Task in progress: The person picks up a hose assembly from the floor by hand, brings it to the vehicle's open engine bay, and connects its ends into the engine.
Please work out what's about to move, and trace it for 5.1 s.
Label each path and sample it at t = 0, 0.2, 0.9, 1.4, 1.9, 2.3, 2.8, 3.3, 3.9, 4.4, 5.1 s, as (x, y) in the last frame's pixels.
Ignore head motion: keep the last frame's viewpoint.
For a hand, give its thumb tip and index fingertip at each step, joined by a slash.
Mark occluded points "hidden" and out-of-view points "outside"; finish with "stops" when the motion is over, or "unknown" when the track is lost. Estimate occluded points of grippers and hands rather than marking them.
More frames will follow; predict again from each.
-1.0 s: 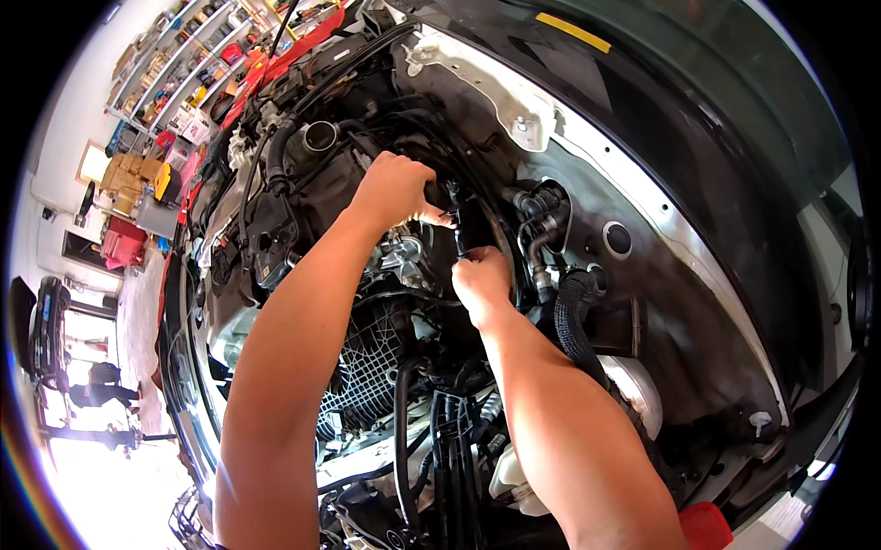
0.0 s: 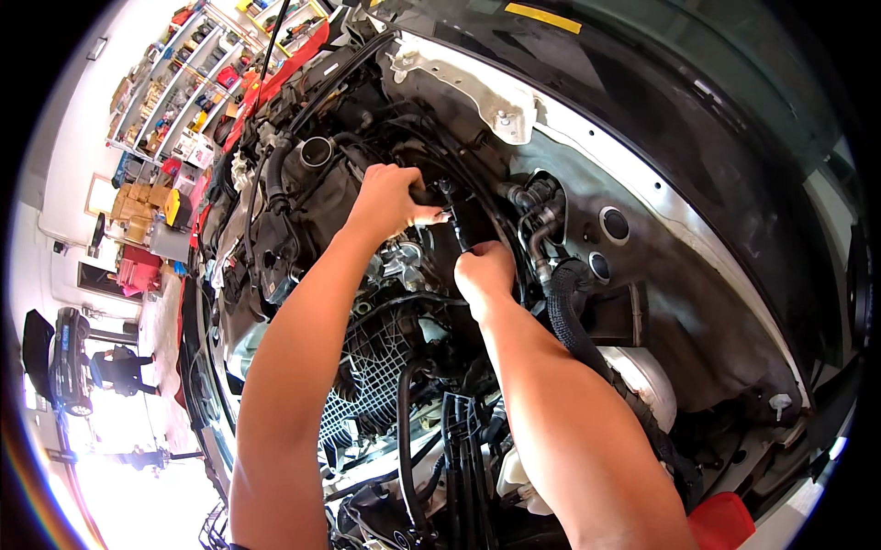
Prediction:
black hose assembly with connectors: (417, 297) (414, 298) (415, 297) (409, 298) (394, 306) (389, 305) (390, 296) (400, 286) (409, 290) (396, 295) (383, 293)
left hand: (441, 220)/(413, 196) (414, 243)/(407, 202) (438, 222)/(419, 189) (422, 249)/(418, 199) (398, 248)/(393, 205) (372, 375)/(355, 349) (378, 368)/(358, 343) stops
right hand: (467, 260)/(472, 255) (469, 261)/(472, 258) (469, 263)/(472, 257) (465, 263)/(469, 256) (447, 286)/(446, 264) (447, 286)/(449, 261) (463, 268)/(464, 254) (477, 253)/(475, 245) (469, 260)/(465, 252) (462, 265)/(458, 257) (459, 257)/(454, 252)

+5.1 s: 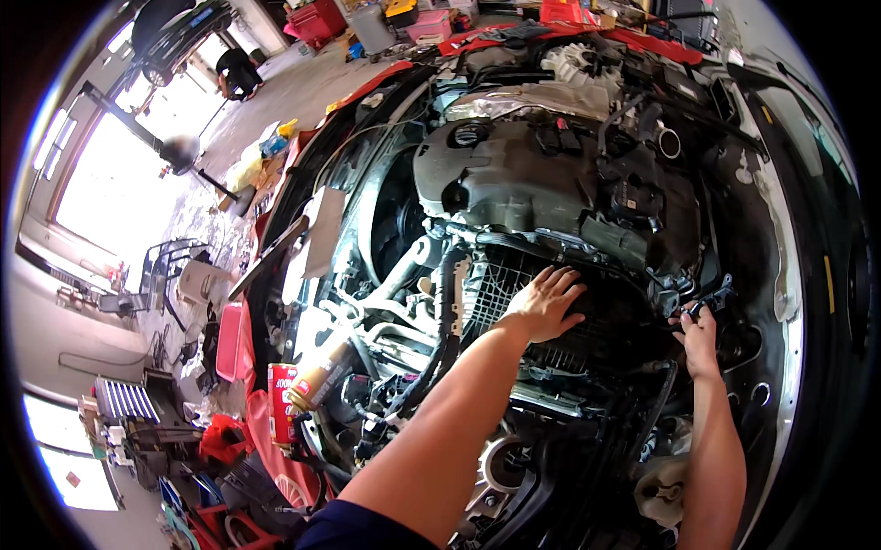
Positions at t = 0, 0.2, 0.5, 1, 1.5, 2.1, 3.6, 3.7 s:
black hose assembly with connectors: (615, 274) (622, 265) (643, 258) (386, 478) outside outside hidden hidden
left hand: (583, 316)/(584, 284) (575, 328)/(576, 294) (533, 462)/(536, 410) (164, 537)/(155, 494) (136, 531)/(125, 512) (204, 516)/(225, 513) (339, 547)/(355, 549) (343, 549)/outside
right hand: (684, 316)/(684, 310) (702, 312)/(702, 305) (757, 324)/(756, 311) outside outside outside outside outside

